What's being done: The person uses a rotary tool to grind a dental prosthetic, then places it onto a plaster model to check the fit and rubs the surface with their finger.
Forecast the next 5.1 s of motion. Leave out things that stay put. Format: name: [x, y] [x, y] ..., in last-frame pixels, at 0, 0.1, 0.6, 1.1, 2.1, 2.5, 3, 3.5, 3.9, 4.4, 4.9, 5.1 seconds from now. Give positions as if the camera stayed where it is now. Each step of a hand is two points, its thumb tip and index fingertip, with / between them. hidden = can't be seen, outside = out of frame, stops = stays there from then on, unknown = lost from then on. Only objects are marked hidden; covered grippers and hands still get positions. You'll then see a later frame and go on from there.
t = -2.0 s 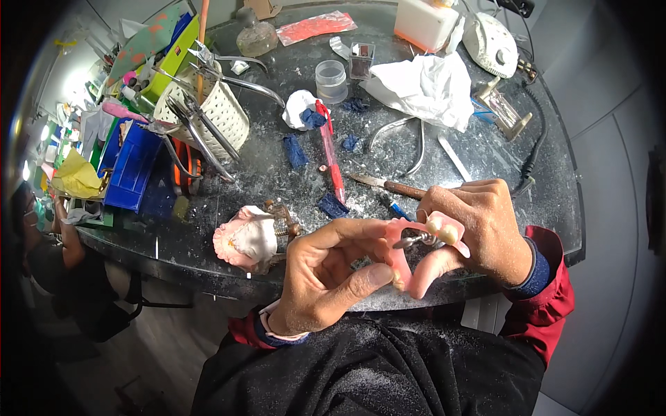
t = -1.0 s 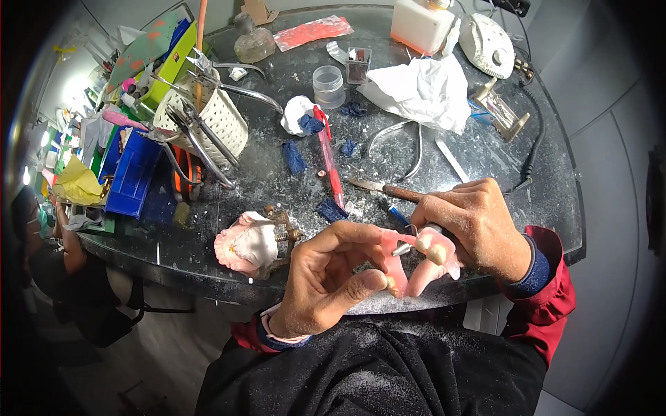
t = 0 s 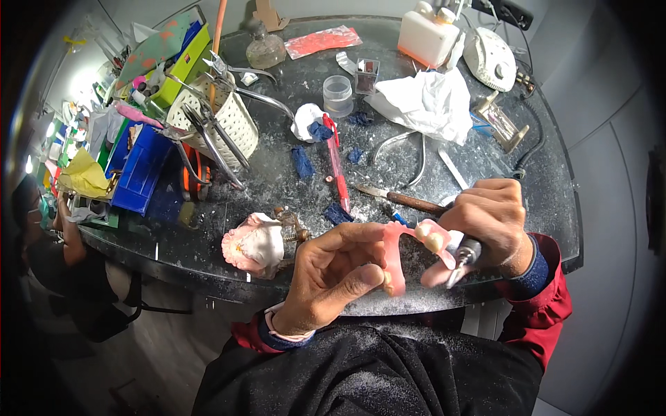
pink partial denture: [404, 231] [410, 236] [414, 285] [418, 290] [422, 287] [417, 293] [407, 285] [394, 294] [399, 308] [404, 313] stops
rotary grinding handpiece: [470, 250] [478, 258] [481, 273] [483, 275] [482, 277] [481, 279] [485, 286] [466, 285] [435, 263] [434, 277] [436, 282] [431, 274]
left hand: [379, 280]/[389, 230] [375, 281]/[393, 232] [365, 292]/[405, 250] [399, 334]/[403, 298] [403, 311]/[393, 292] [400, 311]/[385, 288] [376, 307]/[343, 250] [355, 285]/[358, 246] [374, 287]/[380, 250] [383, 294]/[385, 253] [375, 293]/[390, 267] [377, 291]/[392, 266]
right hand: [423, 278]/[446, 228] [422, 263]/[434, 206] [426, 288]/[425, 250] [434, 300]/[433, 283] [432, 297]/[430, 278] [430, 298]/[431, 281] [436, 298]/[433, 278] [422, 299]/[427, 267] [398, 290]/[433, 247] [404, 292]/[432, 255] [410, 296]/[435, 259] [404, 297]/[433, 256]

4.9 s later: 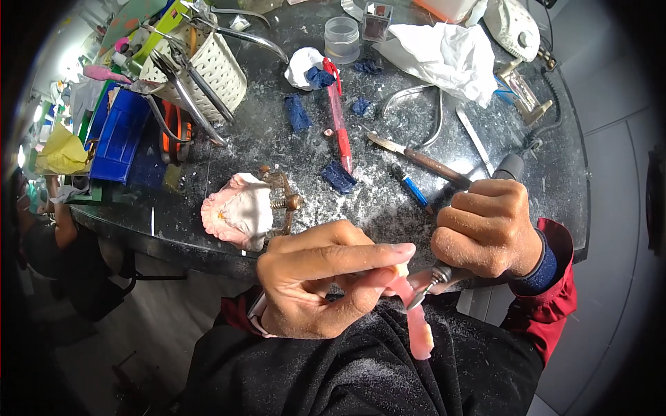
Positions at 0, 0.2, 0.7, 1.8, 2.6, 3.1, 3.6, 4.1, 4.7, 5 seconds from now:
pink partial denture: [414, 312] [412, 310] [410, 319] [404, 321] [404, 308] [406, 300] [404, 295] stops
rotary grinding handpiece: [450, 266] [446, 256] [448, 262] [448, 255] [440, 255] [440, 256] [446, 252] [441, 251] [434, 251] [434, 247]
left hand: [381, 278]/[403, 250] [383, 277]/[406, 248] [390, 280]/[412, 260] [392, 285]/[402, 276] [388, 268]/[407, 234] [381, 256]/[413, 225] [372, 251]/[407, 213] stops
right hand: [419, 278]/[451, 239] [412, 280]/[450, 235] [413, 292]/[447, 241] [415, 293]/[448, 239] [410, 286]/[448, 237] [414, 278]/[452, 236] [415, 281]/[454, 234] [412, 273]/[450, 232] [415, 268]/[455, 234] [424, 250]/[455, 230]

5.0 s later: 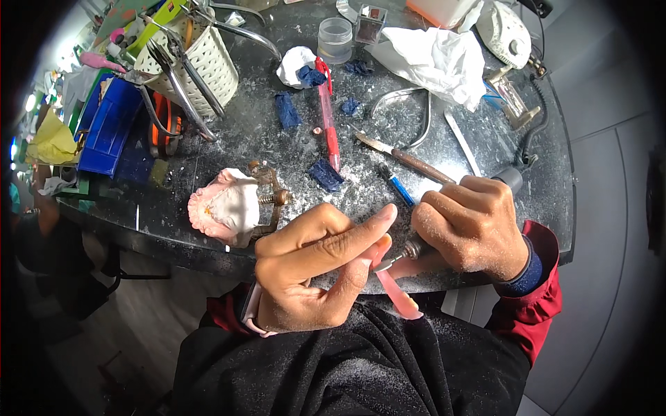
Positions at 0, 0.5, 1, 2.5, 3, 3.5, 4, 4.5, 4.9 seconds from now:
pink partial denture: [391, 288] [372, 305] [368, 303] [380, 244] [425, 238] [294, 225] [379, 218] stops
rotary grinding handpiece: [419, 246] [417, 250] [421, 259] [477, 233] [467, 289] [463, 253] [535, 52] [529, 62] [523, 70]
left hand: [361, 246]/[393, 209] [368, 254]/[377, 244] [361, 259]/[361, 259] [343, 245]/[333, 211] [351, 255]/[351, 235] [278, 306]/[211, 247] [259, 245]/[195, 189] unknown
right hand: [409, 249]/[441, 229] [392, 277]/[439, 232] [392, 278]/[438, 238] [404, 247]/[398, 260] [411, 265]/[427, 221] [419, 239]/[424, 222] [506, 53]/[545, 32] [486, 76]/[523, 54] [476, 22]/[489, 25]

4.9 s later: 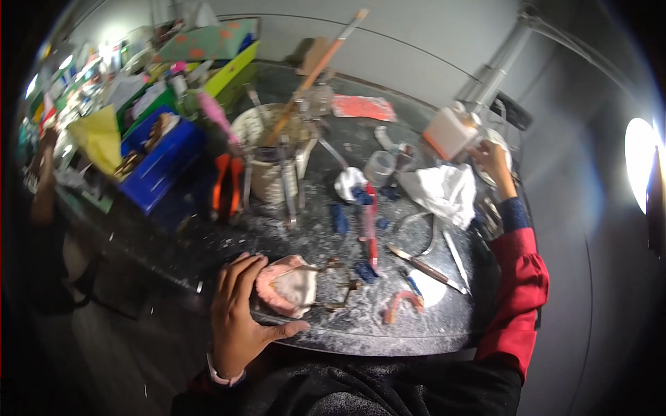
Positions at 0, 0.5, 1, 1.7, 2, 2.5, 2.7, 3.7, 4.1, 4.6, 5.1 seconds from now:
white perforated basket of tools: [275, 154] [278, 149] [294, 110] [294, 116] stops
small white glue bottle: [473, 149] [488, 147] [483, 184] [416, 223] [406, 215] [348, 194] [334, 201] [326, 194] [395, 119] [413, 133] [401, 137]
left hand: [302, 319]/[257, 262] [283, 194]/[243, 114] [295, 136]/[260, 78] [279, 247]/[294, 205] [261, 242]/[278, 210] [269, 214]/[266, 190] [230, 228]/[231, 204] [174, 264]/[156, 240] [176, 263]/[157, 238] [198, 271]/[174, 241] [305, 320]/[258, 267]
right hand: [469, 148]/[478, 150] [496, 141]/[498, 142] [508, 178]/[491, 164] [445, 214]/[425, 205] [425, 202]/[405, 190] [350, 216]/[346, 180] [352, 212]/[336, 184] [351, 195]/[327, 182] [401, 125]/[401, 111] [405, 132]/[417, 121] [383, 243]/[378, 234]

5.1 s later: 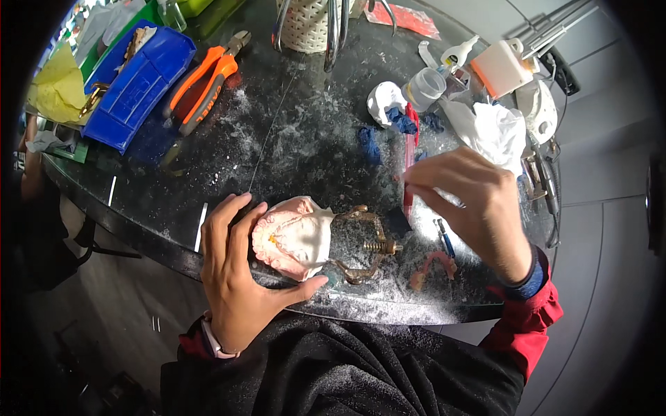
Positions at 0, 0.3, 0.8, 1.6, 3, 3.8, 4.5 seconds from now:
plaster dental model on metal articulator: [292, 238] [286, 248] [327, 301] [367, 334] [370, 320] [365, 340] [362, 325]
small pink plaster tooth fragment: [406, 181] [398, 182] [397, 220] [384, 338] [379, 331] [379, 335] [372, 342]
left hand: [317, 276]/[259, 209] [315, 278]/[262, 215] [343, 357]/[350, 254] [372, 374]/[403, 289] [378, 369]/[385, 270] [371, 370]/[405, 295] [376, 376]/[386, 277]
right hand: [427, 189]/[424, 176] [413, 191]/[409, 179] [430, 255]/[441, 232] [410, 340]/[512, 185] [392, 334]/[483, 367] [386, 325]/[543, 331] [384, 334]/[560, 335]

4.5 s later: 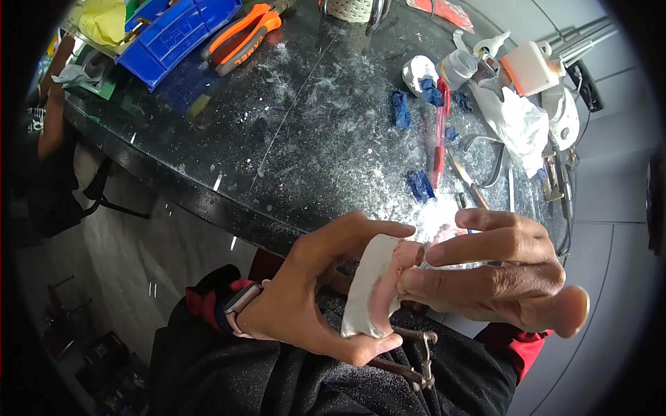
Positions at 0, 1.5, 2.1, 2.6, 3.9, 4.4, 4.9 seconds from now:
plaster dental model on metal articulator: [379, 286] [381, 315] [383, 313] [360, 283] [357, 298] stops
small pink plaster tooth fragment: [401, 288] [407, 266] [420, 270] hidden hidden hidden hidden
left hand: [385, 349]/[411, 237] [345, 297]/[434, 296] [348, 306]/[426, 300] [356, 356]/[389, 233] [361, 368]/[397, 239] [365, 361]/[397, 237] [366, 365]/[396, 233]
right hand: [404, 296]/[619, 255] [422, 265]/[515, 97] [419, 282]/[518, 97] [438, 281]/[486, 199] [395, 306]/[384, 310] [389, 314]/[378, 320] [385, 318]/[378, 327]

